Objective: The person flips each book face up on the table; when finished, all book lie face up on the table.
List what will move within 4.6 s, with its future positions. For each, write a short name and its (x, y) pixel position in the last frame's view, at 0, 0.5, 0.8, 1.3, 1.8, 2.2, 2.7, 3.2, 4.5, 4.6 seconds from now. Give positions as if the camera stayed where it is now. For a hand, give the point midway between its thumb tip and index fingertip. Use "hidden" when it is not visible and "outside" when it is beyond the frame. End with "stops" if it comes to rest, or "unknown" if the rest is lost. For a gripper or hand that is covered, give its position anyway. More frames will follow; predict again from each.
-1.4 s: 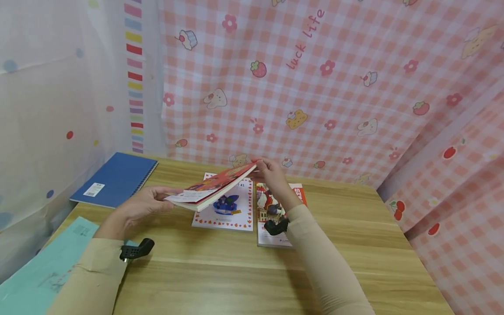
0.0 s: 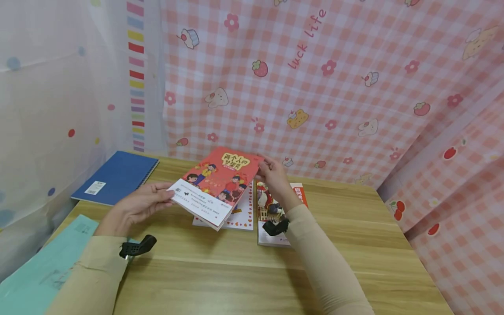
red illustrated book: (217, 185) (219, 181) (220, 178) (221, 181) (219, 185) (220, 184) (218, 182) (215, 181) (199, 181) (198, 184)
left hand: (179, 189) (184, 189) (184, 187) (187, 187) (190, 184) (192, 185) (190, 182) (187, 182) (170, 181) (165, 180)
right hand: (257, 156) (257, 157) (254, 157) (253, 158) (250, 161) (250, 159) (248, 160) (246, 164) (230, 168) (228, 168)

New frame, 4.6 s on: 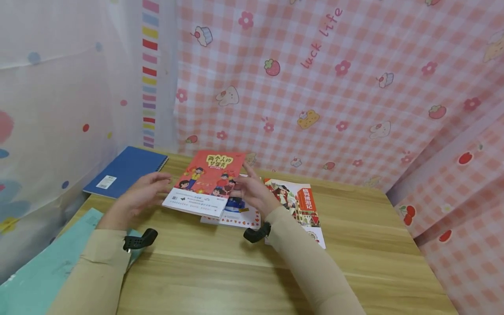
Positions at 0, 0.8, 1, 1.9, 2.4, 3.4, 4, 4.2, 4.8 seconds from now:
red illustrated book: (206, 182) (193, 185) (190, 185) (173, 183) (174, 188) stops
blue spiral notebook: (127, 171) (127, 171) (127, 171) (127, 171) (127, 171) (122, 170) (129, 154) (122, 147) (130, 157)
left hand: (175, 177) (155, 169) (154, 171) (144, 187) (142, 188) (135, 187) (125, 174) (112, 169) (112, 158)
right hand: (237, 167) (222, 168) (220, 168) (206, 176) (203, 178) (205, 180) (201, 180) (202, 179) (207, 179)

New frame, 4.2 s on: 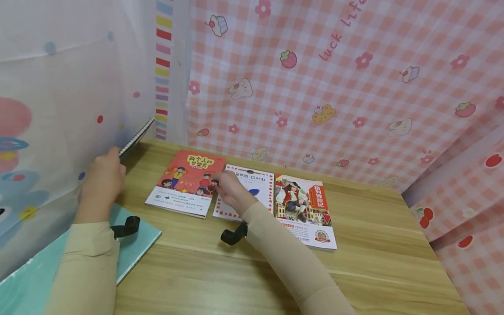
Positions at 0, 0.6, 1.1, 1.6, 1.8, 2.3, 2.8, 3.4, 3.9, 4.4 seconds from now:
blue spiral notebook: (135, 140) (143, 150) (153, 154) (172, 157) (175, 155) (189, 158) (192, 160) (195, 166) (199, 169) (203, 176)
left hand: (124, 161) (125, 150) (133, 149) (144, 150) (149, 149) (162, 151) (165, 152) (166, 158) (169, 169) (176, 174)
right hand: (212, 174) (217, 174) (218, 173) (220, 168) (222, 167) (220, 156) (226, 154) (232, 156) (236, 154) (239, 159)

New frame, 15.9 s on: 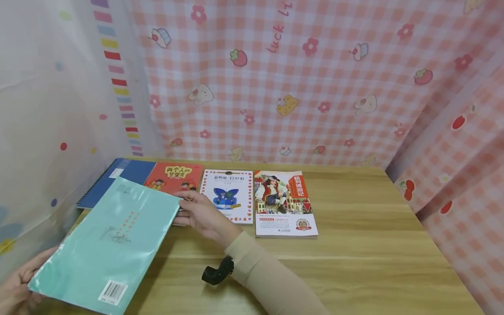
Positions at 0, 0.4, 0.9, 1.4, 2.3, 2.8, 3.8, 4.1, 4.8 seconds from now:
large teal book: (112, 244) (109, 239) (108, 243) (115, 242) (114, 245) (112, 243) (110, 235) (114, 233) (116, 231)
left hand: (63, 256) (56, 257) (54, 261) (62, 260) (61, 264) (55, 260) (59, 258) (61, 259) (68, 254)

